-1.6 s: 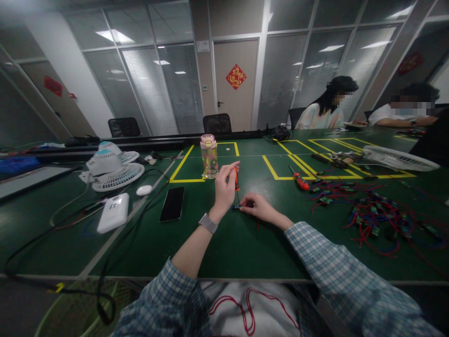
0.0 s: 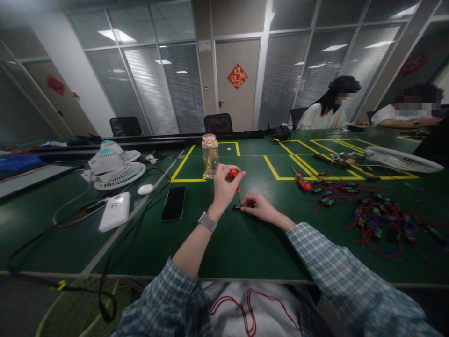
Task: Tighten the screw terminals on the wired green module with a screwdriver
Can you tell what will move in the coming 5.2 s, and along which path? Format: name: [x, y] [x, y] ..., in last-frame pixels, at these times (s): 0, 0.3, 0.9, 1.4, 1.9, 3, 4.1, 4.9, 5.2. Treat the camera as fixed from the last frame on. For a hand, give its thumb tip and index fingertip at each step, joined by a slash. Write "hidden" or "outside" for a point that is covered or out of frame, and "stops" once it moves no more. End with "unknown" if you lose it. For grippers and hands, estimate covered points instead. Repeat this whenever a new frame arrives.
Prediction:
left hand: [243, 172]/[241, 171] [236, 169]/[240, 162] [236, 170]/[242, 162] [239, 170]/[242, 164] [242, 172]/[241, 167] [234, 170]/[240, 162] [237, 170]/[242, 165] [241, 171]/[242, 168] [236, 170]/[241, 165]

